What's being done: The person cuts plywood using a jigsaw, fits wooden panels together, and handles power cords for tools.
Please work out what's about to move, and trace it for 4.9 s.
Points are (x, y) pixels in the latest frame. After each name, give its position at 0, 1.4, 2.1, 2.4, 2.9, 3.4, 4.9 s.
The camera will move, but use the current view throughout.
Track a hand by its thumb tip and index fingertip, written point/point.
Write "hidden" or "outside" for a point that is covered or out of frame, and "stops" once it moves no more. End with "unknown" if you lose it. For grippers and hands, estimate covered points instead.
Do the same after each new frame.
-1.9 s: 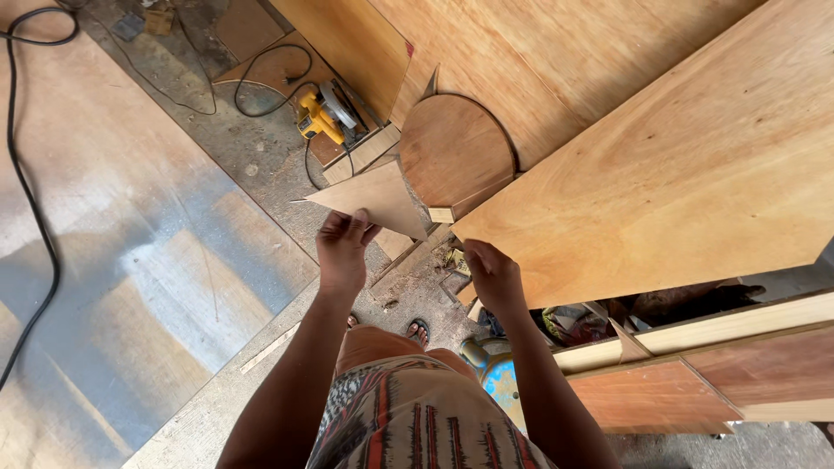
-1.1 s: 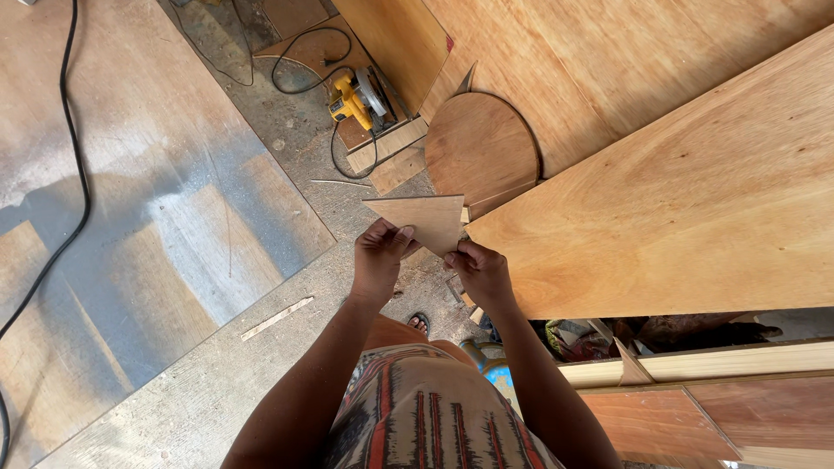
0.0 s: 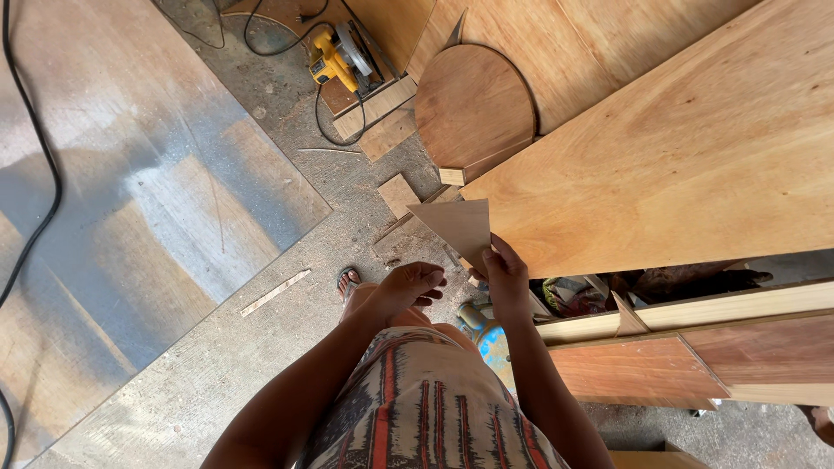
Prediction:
triangular plywood piece: (460, 227) (214, 189) (249, 211) (253, 205) (254, 203) (242, 160) (244, 141)
left hand: (445, 279)/(442, 280) (243, 199)/(244, 195) (261, 205)/(257, 210) (267, 220)/(261, 243) (281, 230)/(264, 203) (288, 189)/(258, 157) (291, 179)/(262, 148)
right hand: (487, 259)/(488, 241) (395, 252)/(388, 247) (387, 258)/(380, 254) (393, 261)/(387, 255) (393, 262)/(386, 258) (347, 242)/(343, 238) (293, 173)/(293, 164)

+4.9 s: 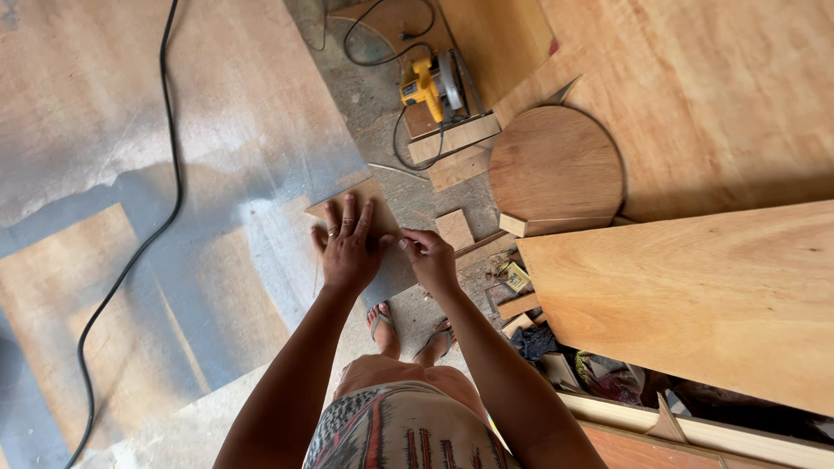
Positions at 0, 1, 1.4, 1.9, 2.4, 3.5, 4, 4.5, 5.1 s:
triangular plywood piece: (365, 208) hidden hidden hidden (348, 209) (348, 209) (348, 209) (348, 209) hidden
left hand: (395, 246)/(373, 208) (583, 255)/(587, 235) (669, 207)/(674, 187) (651, 171)/(652, 153) (432, 216)/(420, 205) (347, 169)/(322, 161) (349, 201)/(312, 191) outside outside
right hand: (400, 243)/(400, 233) (738, 216)/(733, 196) outside outside/(825, 91) (626, 151)/(607, 137) outside outside outside outside

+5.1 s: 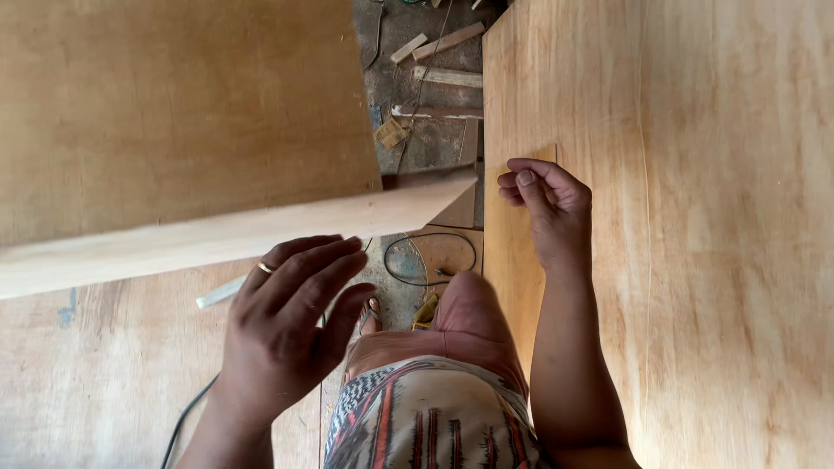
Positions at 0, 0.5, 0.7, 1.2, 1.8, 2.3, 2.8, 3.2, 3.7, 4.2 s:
blue and black palm sander: hidden hidden hidden hidden outside outside outside outside outside (760, 21)
left hand: (373, 295)/(367, 269) (573, 206)/(596, 179) (615, 116)/(615, 110) outside outside outside outside outside outside (700, 66)/(636, 69)
right hand: (524, 180)/(512, 174) (473, 43)/(459, 38) outside outside outside outside outside outside outside (520, 114)/(515, 115)

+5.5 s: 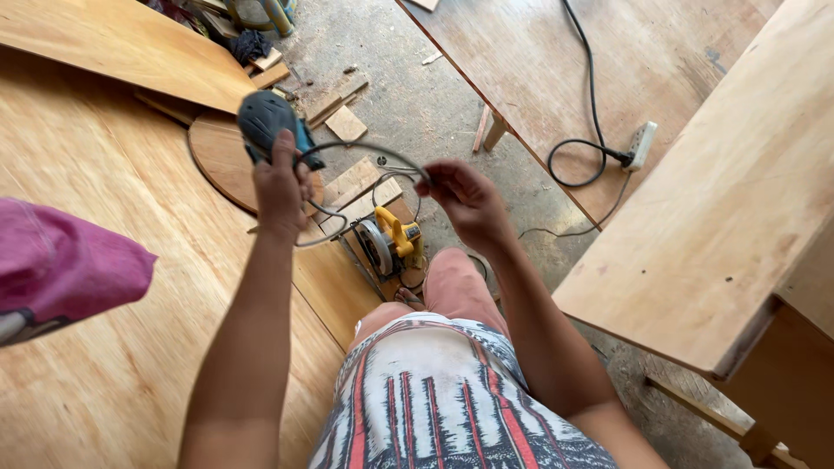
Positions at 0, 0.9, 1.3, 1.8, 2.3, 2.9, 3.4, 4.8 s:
blue and black palm sander: (276, 130) outside outside outside outside (580, 8) stops
white power strip: (640, 146) (640, 146) (640, 146) (640, 146) (640, 146) (640, 146) (640, 146) (678, 27)
black jigsaw power cord: (590, 72) (590, 72) (590, 72) (590, 72) (590, 72) (590, 72) (590, 72) (500, 20)
left hand: (286, 136)/(304, 164) outside outside outside outside (530, 48)/(529, 38) (583, 77)/(584, 73) (665, 14)/(654, 21)
right hand: (429, 197)/(420, 178) (386, 100)/(378, 112) (393, 21)/(402, 50) outside (530, 57)/(545, 60) (596, 130)/(610, 141) (606, 138)/(610, 144) (689, 28)/(686, 28)

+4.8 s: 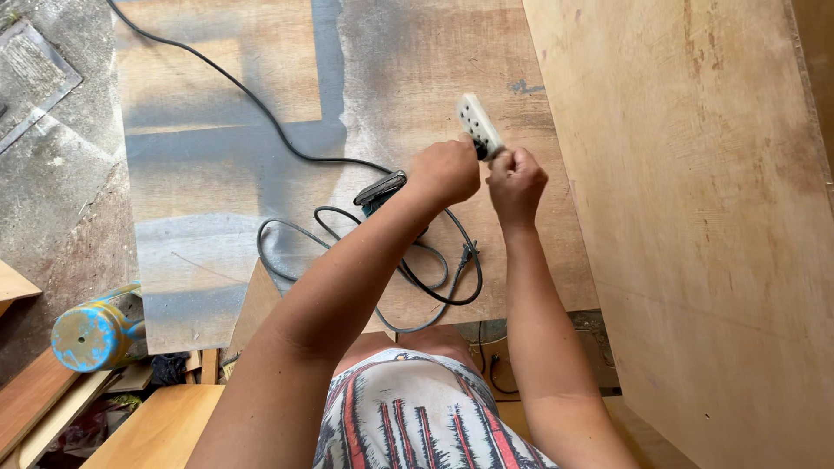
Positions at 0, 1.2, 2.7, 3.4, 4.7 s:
white power strip: (478, 126) (460, 177) (460, 177) (460, 177) hidden
black jigsaw power cord: (306, 158) (104, 240) (102, 95) (116, 15) outside
left hand: (473, 166)/(464, 163) outside outside outside outside
right hand: (501, 154)/(499, 154) (62, 360)/(24, 352) outside outside outside

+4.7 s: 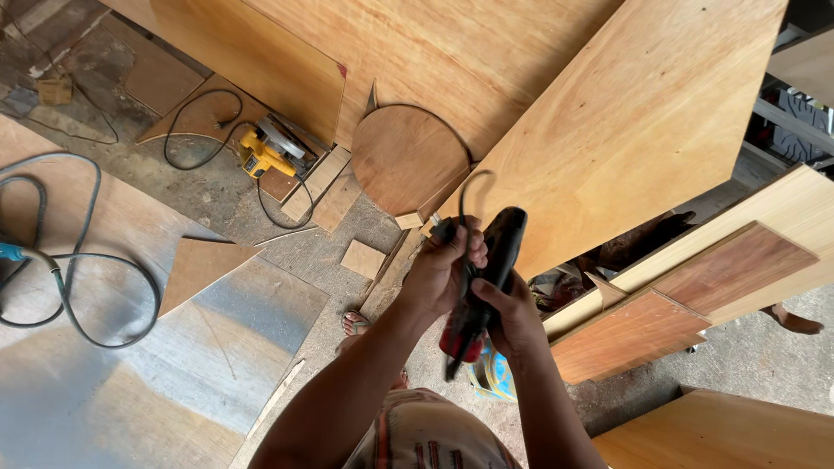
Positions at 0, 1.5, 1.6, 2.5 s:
red and black jigsaw: (482, 289) hidden outside outside
black jigsaw power cord: (463, 208) hidden outside hidden
left hand: (472, 236)/(483, 231) outside outside outside

